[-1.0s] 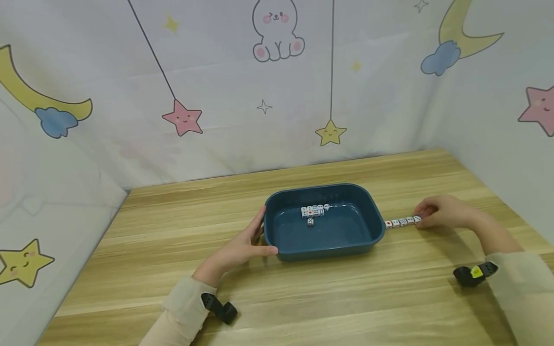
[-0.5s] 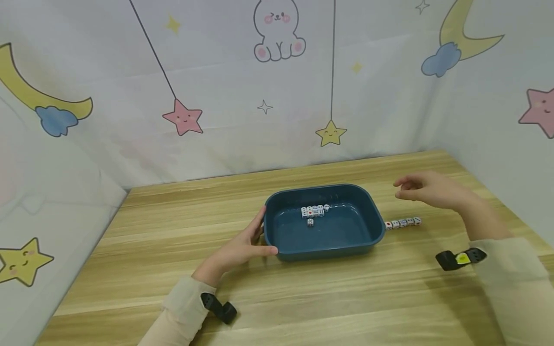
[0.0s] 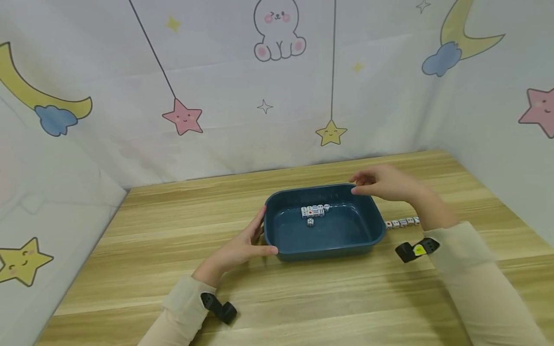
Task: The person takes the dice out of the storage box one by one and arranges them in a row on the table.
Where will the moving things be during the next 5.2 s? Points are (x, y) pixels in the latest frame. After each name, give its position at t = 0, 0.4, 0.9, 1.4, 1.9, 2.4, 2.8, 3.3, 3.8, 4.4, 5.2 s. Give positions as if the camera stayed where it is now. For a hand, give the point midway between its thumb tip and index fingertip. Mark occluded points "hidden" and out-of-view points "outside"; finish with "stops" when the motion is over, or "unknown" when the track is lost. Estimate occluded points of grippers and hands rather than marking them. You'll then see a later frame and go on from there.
small white die: (310, 221) (310, 221) (310, 221) (310, 221) (311, 221) (313, 224) (323, 209) (366, 195) (411, 197) (424, 208) (426, 217)
right hand: (344, 187) (324, 198) (307, 209) (304, 220) (305, 222) (307, 226) (317, 212) (359, 198) (401, 199) (414, 211) (415, 218)

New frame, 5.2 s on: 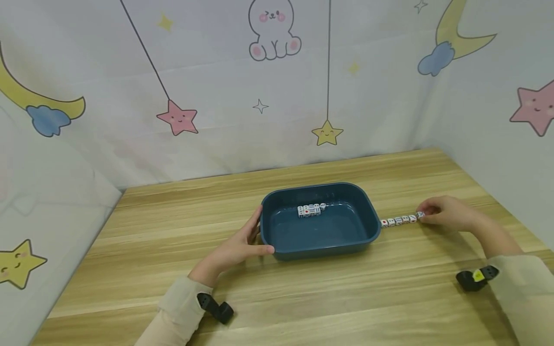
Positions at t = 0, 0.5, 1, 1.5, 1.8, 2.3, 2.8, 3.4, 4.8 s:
right hand: (410, 217) (409, 218) (405, 200) (366, 187) (346, 188) (327, 195) (319, 204) (318, 207) (321, 208)

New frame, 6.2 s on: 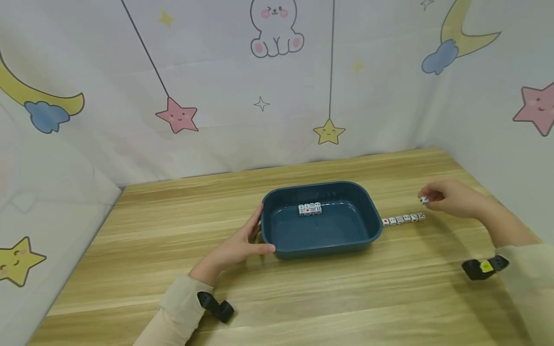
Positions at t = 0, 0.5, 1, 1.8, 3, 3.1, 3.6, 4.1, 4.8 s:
small white die: (424, 200) (430, 209) (429, 214) stops
right hand: (414, 201) (420, 211) (419, 215) (420, 212) (340, 192) (334, 194) (317, 205) (314, 211) (319, 219)

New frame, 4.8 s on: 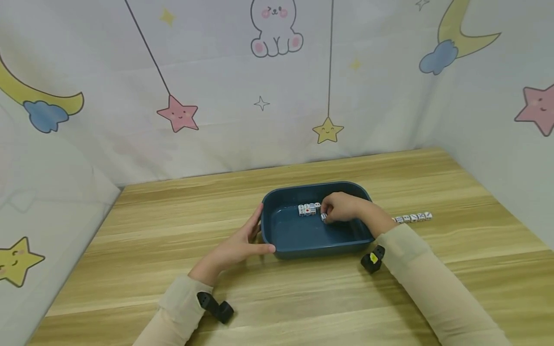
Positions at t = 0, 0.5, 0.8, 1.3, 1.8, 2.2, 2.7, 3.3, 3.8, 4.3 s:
small white die: (324, 216) (340, 202) (372, 195) (421, 198) (437, 205) (439, 211) stops
right hand: (319, 218) (334, 205) (365, 199) (410, 200) (426, 207) (427, 213) (426, 216) (427, 202) (388, 183) (342, 188)

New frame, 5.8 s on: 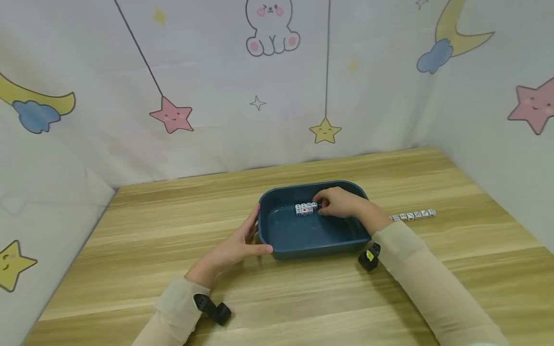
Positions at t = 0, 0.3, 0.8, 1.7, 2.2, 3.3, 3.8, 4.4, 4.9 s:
small white die: (314, 205) (315, 206) (321, 203) (400, 189) (435, 197) (440, 211) stops
right hand: (311, 206) (310, 207) (315, 205) (388, 191) (422, 198) (429, 211) (429, 198) (371, 182) (326, 191)

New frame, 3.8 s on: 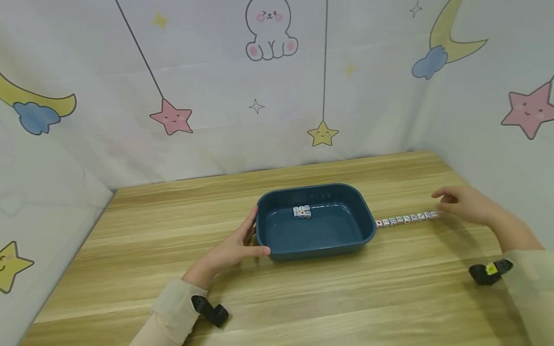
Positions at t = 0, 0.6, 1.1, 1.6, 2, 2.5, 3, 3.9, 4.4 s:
small white die: (307, 213) (307, 213) (307, 213) (307, 213) (307, 213) (309, 214) (312, 218) (380, 190) (431, 194)
right hand: (424, 201) (368, 184) (323, 193) (306, 206) (302, 212) (305, 217) (307, 219) (374, 193) (421, 195)

